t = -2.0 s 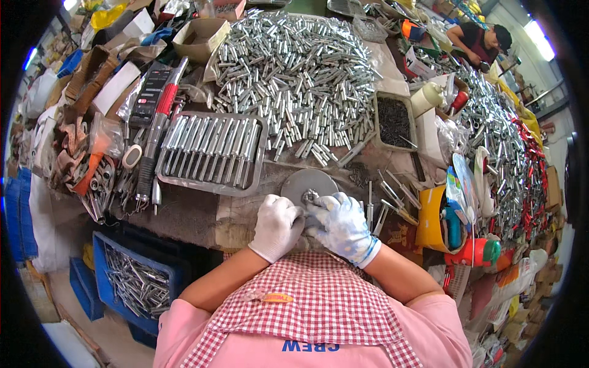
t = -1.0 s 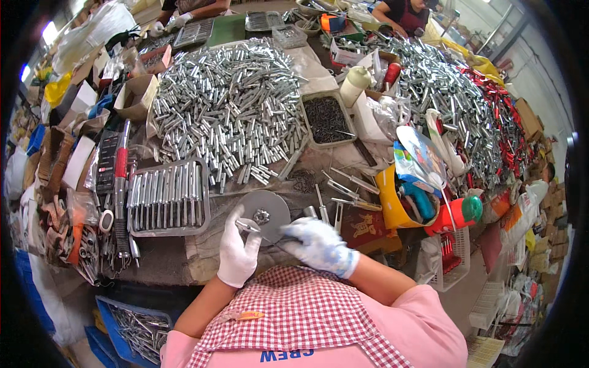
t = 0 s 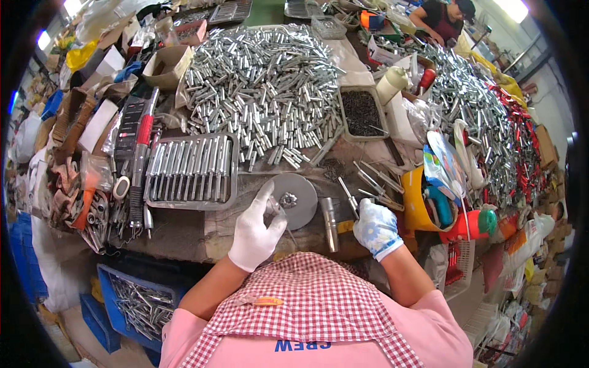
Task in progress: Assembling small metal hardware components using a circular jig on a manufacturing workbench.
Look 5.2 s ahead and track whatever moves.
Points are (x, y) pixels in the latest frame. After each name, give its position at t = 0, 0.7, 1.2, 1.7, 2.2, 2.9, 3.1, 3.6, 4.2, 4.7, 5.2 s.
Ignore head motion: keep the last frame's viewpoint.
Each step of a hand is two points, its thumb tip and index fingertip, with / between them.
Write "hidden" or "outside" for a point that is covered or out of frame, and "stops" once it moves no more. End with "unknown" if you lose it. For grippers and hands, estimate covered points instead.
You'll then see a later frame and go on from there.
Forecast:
silver cylinder with thin rod: (275, 208) (257, 193) (227, 158) (257, 187) (255, 188) (270, 218) (222, 191) (163, 151) hidden hidden hidden
steel sleeve tool with thin tip: (352, 202) (342, 191) (295, 226) (284, 229) (284, 229) (273, 221) (285, 214) (307, 202) (376, 219) stops
left hand: (281, 215)/(271, 182) (266, 206)/(244, 166) (235, 167)/(221, 128) (262, 202)/(254, 156) (261, 204)/(250, 157) (276, 232)/(253, 182) (249, 212)/(246, 196) (168, 161)/(167, 163) (245, 140)/(244, 136) (258, 129)/(261, 124) (262, 200)/(262, 193)
right hand: (362, 220)/(365, 214) (338, 203)/(338, 192) (310, 241)/(290, 225) (300, 250)/(274, 222) (301, 251)/(272, 220) (278, 231)/(263, 209) (251, 230)/(237, 201) (320, 202)/(307, 192) (369, 186)/(372, 167) (365, 175)/(369, 169) (365, 154)/(366, 156)

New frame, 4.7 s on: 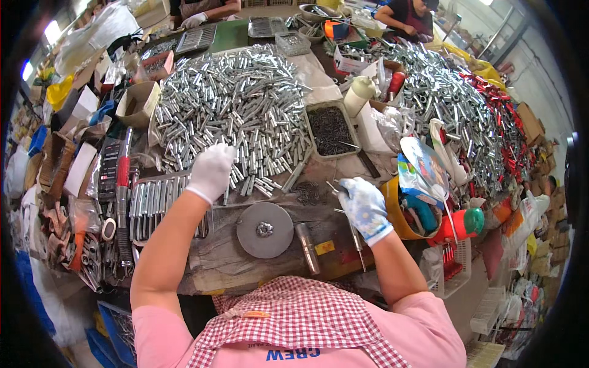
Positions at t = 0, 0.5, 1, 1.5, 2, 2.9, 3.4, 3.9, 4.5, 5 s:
small silver cylinder: hidden (239, 229) (245, 231) (247, 247) (269, 247) (252, 249) (254, 246) (262, 244) stops
thin metal rod: hidden hidden (302, 208) (272, 244) (282, 246) (276, 238) (273, 233) (273, 237) hidden hidden
left hand: (228, 161)/(230, 156) (239, 231)/(238, 224) (245, 234)/(245, 218) (253, 249)/(250, 234) (264, 254)/(268, 246) (253, 253)/(252, 247) (254, 249)/(252, 246) (262, 248)/(261, 244) stops
right hand: (340, 192)/(343, 186) (340, 169)/(342, 171) (316, 213)/(311, 206) (287, 243)/(281, 239) (295, 248)/(295, 248) (314, 177)/(318, 176) (317, 173)/(315, 171) (281, 233)/(271, 226) (273, 245)/(271, 240) (273, 239)/(277, 234)

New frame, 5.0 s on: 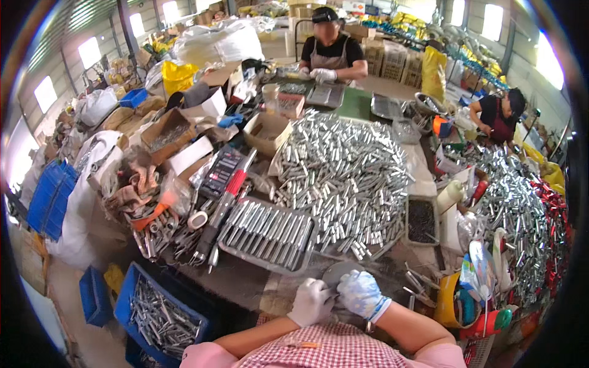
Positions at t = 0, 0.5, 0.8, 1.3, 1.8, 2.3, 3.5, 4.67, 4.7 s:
small silver cylinder: (332, 293) (330, 297) (335, 296) (329, 292) (324, 291) (327, 302) (321, 255) (344, 288) (346, 288)
steel sleeve tool with thin tip: (411, 303) (411, 303) (411, 303) (411, 303) (411, 303) (411, 303) (352, 299) (345, 298) (346, 298)
left hand: (333, 300)/(332, 295) (330, 301)/(332, 291) (333, 302)/(338, 292) (329, 300)/(332, 290) (327, 295)/(325, 289) (332, 308)/(331, 304) (331, 267)/(321, 234) (341, 289)/(331, 254) (335, 290)/(325, 251)
right hand: (342, 295)/(347, 292) (336, 308)/(340, 302) (339, 314)/(339, 303) (344, 309)/(346, 295) (354, 290)/(361, 261) (335, 308)/(334, 306) (350, 315)/(343, 292) (343, 309)/(337, 289) (344, 308)/(338, 288)

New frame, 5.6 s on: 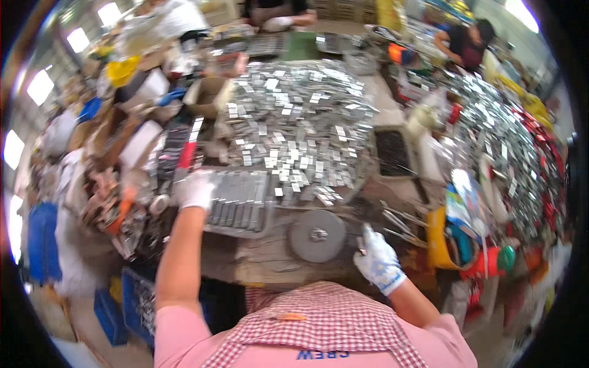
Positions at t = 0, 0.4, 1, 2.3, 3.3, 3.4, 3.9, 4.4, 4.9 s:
small silver cylinder: (219, 190) (194, 174) hidden hidden hidden hidden hidden hidden hidden
small silver cylinder: hidden hidden (305, 193) (301, 243) (307, 253) (305, 251) stops
large steel socket tube: (362, 247) (377, 247) (403, 248) stops
thin metal rod: hidden hidden hidden (318, 243) (331, 249) (332, 245) (327, 240) hidden hidden
left hand: (212, 181)/(208, 181) (204, 183)/(190, 175) (306, 201)/(301, 193) (297, 249)/(300, 243) (308, 257)/(307, 253) (302, 254)/(304, 251) stops
right hand: (359, 253)/(365, 225) (395, 249)/(390, 236) (406, 166)/(407, 167) (331, 244)/(326, 238) (350, 235)/(349, 220) (379, 208)/(381, 198) (363, 209)/(359, 203) (316, 253)/(313, 246) (314, 249)/(316, 247)

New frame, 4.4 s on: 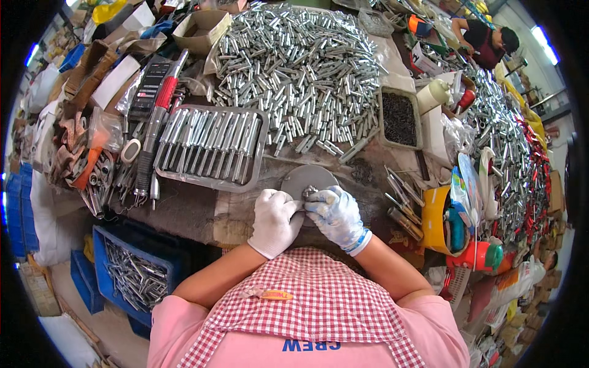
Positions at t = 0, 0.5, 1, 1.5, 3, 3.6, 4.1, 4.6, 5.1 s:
small silver cylinder: (302, 208) (298, 209) (301, 209) (302, 208) (313, 197) (274, 165) (283, 166) (258, 142) (294, 176)
steel sleeve tool with thin tip: hidden hidden hidden hidden hidden hidden (368, 195) (320, 227) (312, 218)
thin metal rod: hidden hidden hidden hidden (326, 221) (311, 211) (295, 201) (287, 184) (303, 195)
left hand: (299, 213)/(301, 207) (297, 214)/(299, 208) (299, 212)/(298, 207) (298, 211)/(298, 206) (322, 209)/(316, 186) (285, 181)/(271, 143) (295, 184)/(280, 142) (263, 154)/(254, 117) (299, 186)/(296, 149)
right hand: (310, 215)/(308, 207) (309, 210)/(311, 208) (311, 224)/(310, 206) (311, 224)/(308, 209) (337, 223)/(337, 212) (419, 184)/(417, 183) (351, 209)/(354, 193) (328, 249)/(309, 228) (318, 248)/(299, 218)

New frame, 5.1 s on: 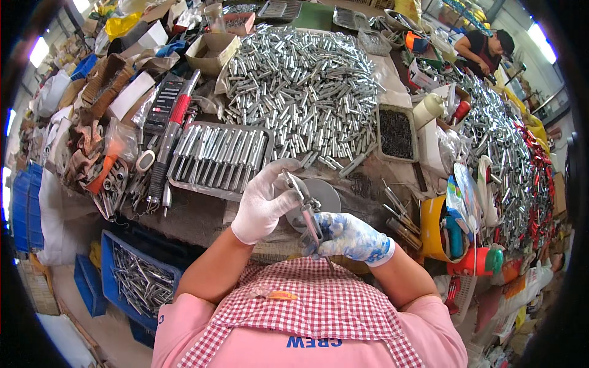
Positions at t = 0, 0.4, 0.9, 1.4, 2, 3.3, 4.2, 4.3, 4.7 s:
small silver cylinder: (294, 187) (300, 194) (295, 194) (314, 206) hidden hidden hidden hidden hidden
small silver cylinder: hidden hidden hidden hidden hidden hidden (289, 207) (292, 210) (297, 219)
steel sleeve tool with thin tip: (312, 226) (315, 228) (309, 227) (313, 219) (302, 191) hidden hidden hidden hidden
thin metal rod: hidden hidden hidden hidden hidden hidden (341, 219) (337, 218) (319, 221)
left hand: (299, 196)/(297, 163) (306, 205)/(304, 170) (299, 205)/(300, 172) (261, 225)/(277, 173) (226, 163)/(221, 167) (302, 156)/(298, 148) (291, 211)/(289, 203) (293, 214)/(290, 205) (296, 222)/(294, 213)
right hand: (317, 253)/(300, 226) (317, 249)/(301, 226) (313, 245)/(295, 231) (310, 233)/(307, 225) (306, 205)/(301, 177) (406, 181)/(404, 183) (338, 225)/(340, 219) (337, 226)/(337, 219) (330, 223)/(328, 220)

